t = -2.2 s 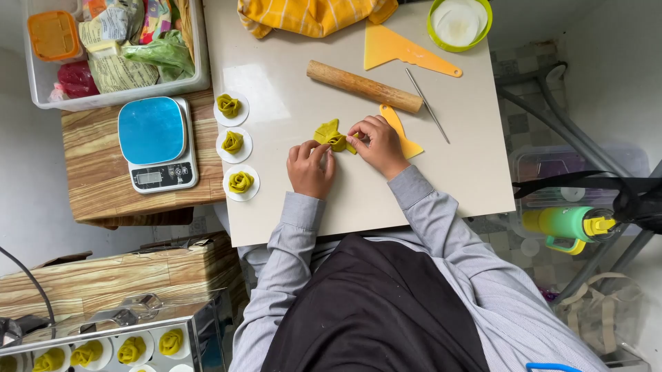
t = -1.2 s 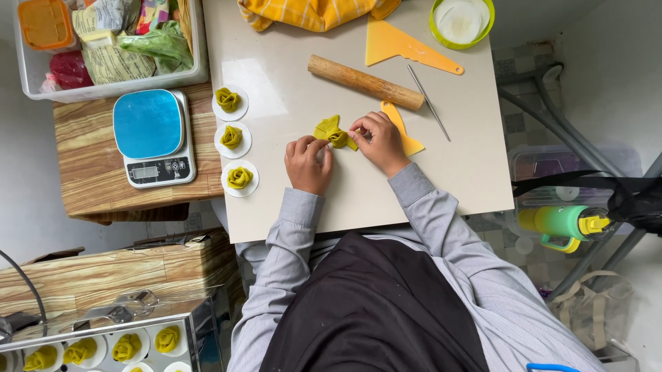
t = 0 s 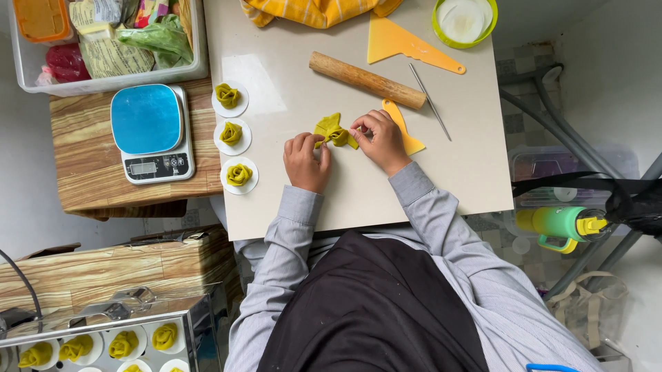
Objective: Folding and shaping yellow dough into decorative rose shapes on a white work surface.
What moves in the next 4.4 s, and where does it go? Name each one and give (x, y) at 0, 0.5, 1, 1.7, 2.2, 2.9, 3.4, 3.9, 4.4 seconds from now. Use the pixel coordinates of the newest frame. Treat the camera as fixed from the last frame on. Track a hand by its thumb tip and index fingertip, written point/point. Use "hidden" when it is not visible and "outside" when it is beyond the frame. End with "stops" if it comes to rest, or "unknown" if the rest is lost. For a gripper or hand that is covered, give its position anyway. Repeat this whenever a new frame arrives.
left hand: (322, 144)/(321, 139) (321, 143)/(320, 139) (319, 144)/(317, 137) (318, 143)/(315, 136) (317, 142)/(313, 135) (314, 144)/(311, 135) (313, 143)/(310, 133) (311, 144)/(309, 134) (316, 145)/(315, 135)

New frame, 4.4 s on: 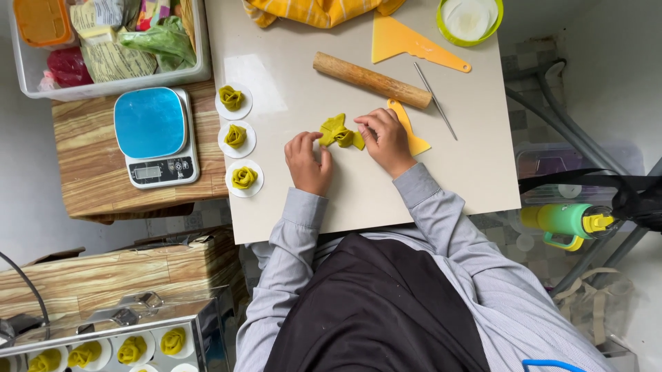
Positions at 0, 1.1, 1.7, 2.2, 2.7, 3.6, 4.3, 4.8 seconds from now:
left hand: (322, 146)/(320, 137) (330, 146)/(328, 137) (327, 145)/(321, 127) (326, 146)/(320, 127) (320, 148)/(307, 130) (326, 147)/(324, 125) (324, 145)/(317, 125) (325, 141)/(319, 127)
right hand: (360, 125)/(357, 123) (354, 135)/(358, 137) (355, 130)/(361, 135) (357, 124)/(361, 128) stops

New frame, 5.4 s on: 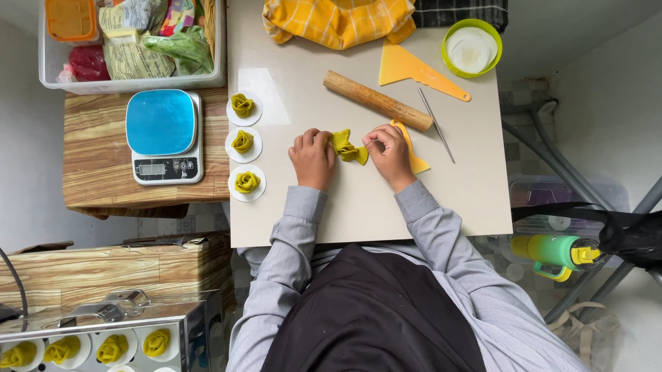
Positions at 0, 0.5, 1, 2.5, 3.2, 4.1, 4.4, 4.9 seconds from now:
right hand: (363, 137)/(368, 142) (363, 138)/(368, 142) (364, 137)/(367, 141) (362, 137)/(367, 142) (343, 129)/(340, 125) (339, 137)/(338, 133) (333, 139)/(337, 133) (329, 136)/(334, 128)

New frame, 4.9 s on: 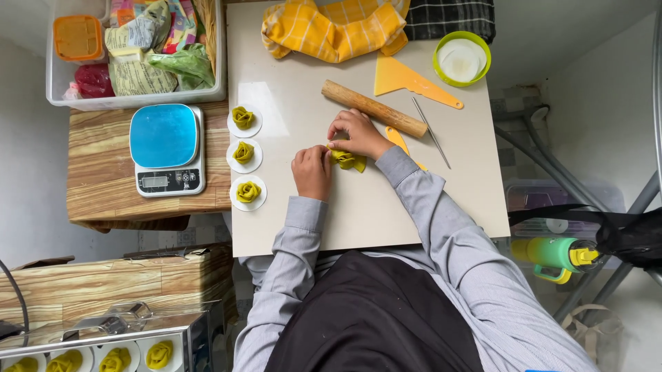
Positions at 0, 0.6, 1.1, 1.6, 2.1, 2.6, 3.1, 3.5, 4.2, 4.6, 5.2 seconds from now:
yellow dough rose: (345, 158) (336, 155) (334, 152) (332, 148) (335, 149) stops
right hand: (327, 147)/(332, 139) (336, 160)/(334, 155) (331, 159)/(331, 153) (329, 156)/(332, 156) (333, 159)/(330, 157) (333, 159)/(329, 157) (335, 159)/(330, 156) (334, 159)/(332, 157) stops

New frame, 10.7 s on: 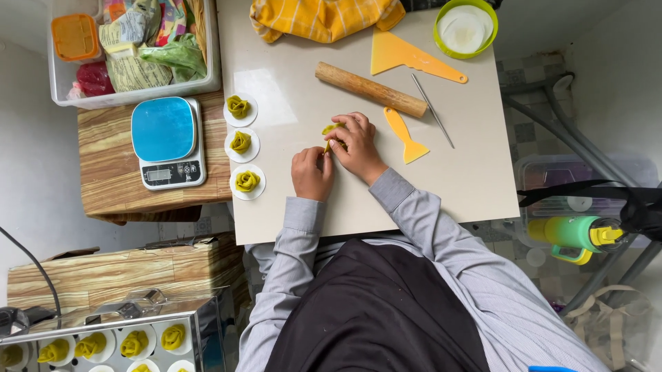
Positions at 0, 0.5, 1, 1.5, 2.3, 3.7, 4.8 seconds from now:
yellow dough rose: (331, 132) (337, 142) stops
right hand: (331, 142)/(328, 141) (337, 136)/(329, 134) (330, 131)/(336, 133) (331, 129)/(340, 133) (336, 132)/(339, 130) (349, 129)/(339, 135) (352, 157)/(359, 150)

